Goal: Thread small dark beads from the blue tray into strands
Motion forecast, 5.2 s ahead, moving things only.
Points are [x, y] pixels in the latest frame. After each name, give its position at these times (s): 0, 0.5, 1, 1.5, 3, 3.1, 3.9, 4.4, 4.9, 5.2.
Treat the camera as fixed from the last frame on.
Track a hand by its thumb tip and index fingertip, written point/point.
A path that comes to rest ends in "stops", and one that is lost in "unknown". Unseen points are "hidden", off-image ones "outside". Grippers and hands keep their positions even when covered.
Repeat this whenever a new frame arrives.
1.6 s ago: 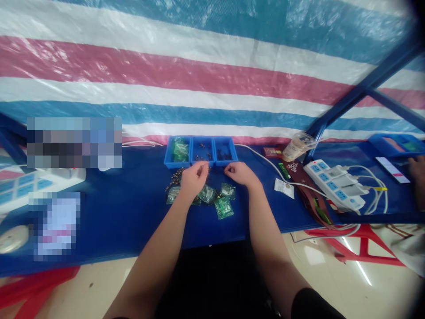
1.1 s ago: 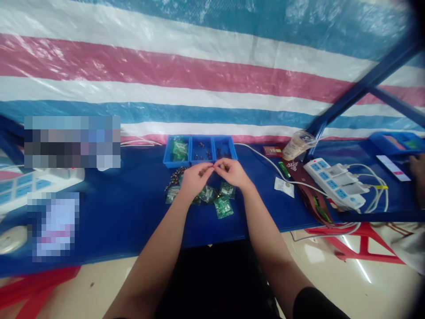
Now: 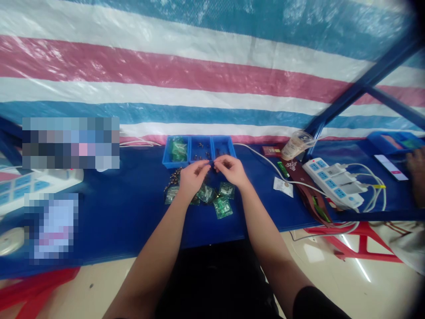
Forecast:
right hand: [215, 164]/[215, 163] [215, 162]/[214, 162] [214, 163]/[213, 164] [213, 164]/[213, 165] [213, 165]/[212, 164] [213, 165]/[211, 166] [211, 167]/[210, 164] [213, 165]/[212, 164] [229, 152]/[229, 150] [226, 159]/[222, 158]

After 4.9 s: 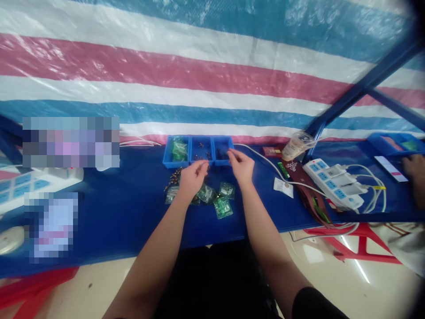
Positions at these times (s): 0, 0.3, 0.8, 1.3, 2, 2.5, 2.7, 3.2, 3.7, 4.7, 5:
right hand: [230, 152]/[229, 150] [226, 159]/[223, 158] [220, 175]/[216, 174] [220, 176]/[218, 175] [214, 170]/[213, 164] stops

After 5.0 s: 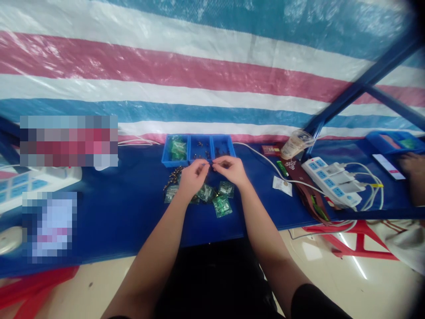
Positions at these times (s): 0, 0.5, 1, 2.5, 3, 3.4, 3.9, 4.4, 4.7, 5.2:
left hand: [208, 167]/[208, 164] [208, 167]/[208, 163] [208, 166]/[207, 162] [205, 166]/[207, 163] [206, 166]/[207, 163] [205, 166]/[207, 163] [207, 166]/[209, 164] [212, 171]/[212, 161] [211, 169]/[214, 163] [201, 162]/[202, 161]
right hand: [213, 166]/[213, 163] [213, 166]/[213, 163] [213, 165]/[213, 162] [242, 155]/[237, 156] [230, 170]/[229, 167] [225, 170]/[227, 170] [218, 173]/[218, 174] [211, 165]/[211, 165] [211, 166]/[213, 165] [217, 174]/[218, 174]

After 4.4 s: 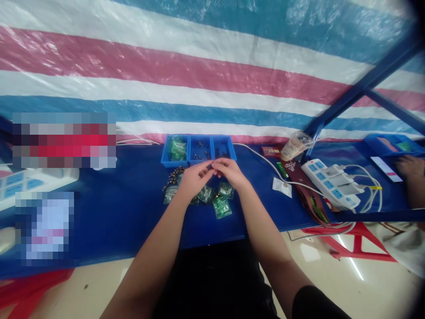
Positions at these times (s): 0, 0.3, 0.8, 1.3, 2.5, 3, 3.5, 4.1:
strand of small dark beads: [212, 166] [212, 166] [204, 169] [205, 169] [210, 165] stops
left hand: [212, 172]/[212, 162] [211, 170]/[214, 164] [201, 163]/[202, 162] [202, 164]/[203, 162] [208, 167]/[208, 163] stops
right hand: [211, 165]/[211, 166] [211, 166]/[213, 166] [217, 174]/[218, 175] [219, 175]/[219, 176] [215, 162]/[214, 166] [213, 165]/[211, 163] [213, 165]/[212, 166] [212, 165]/[211, 162]

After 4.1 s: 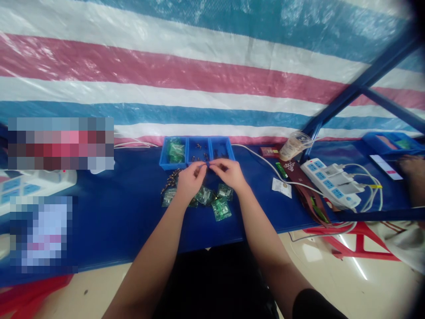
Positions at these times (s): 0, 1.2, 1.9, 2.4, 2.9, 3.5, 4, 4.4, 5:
right hand: [211, 167]/[209, 164] [211, 167]/[210, 166] [210, 168]/[209, 165] [212, 165]/[210, 165] [212, 166]/[209, 163] [212, 166]/[210, 164] [214, 164]/[211, 163] [220, 158]/[218, 158] [226, 155]/[224, 156]

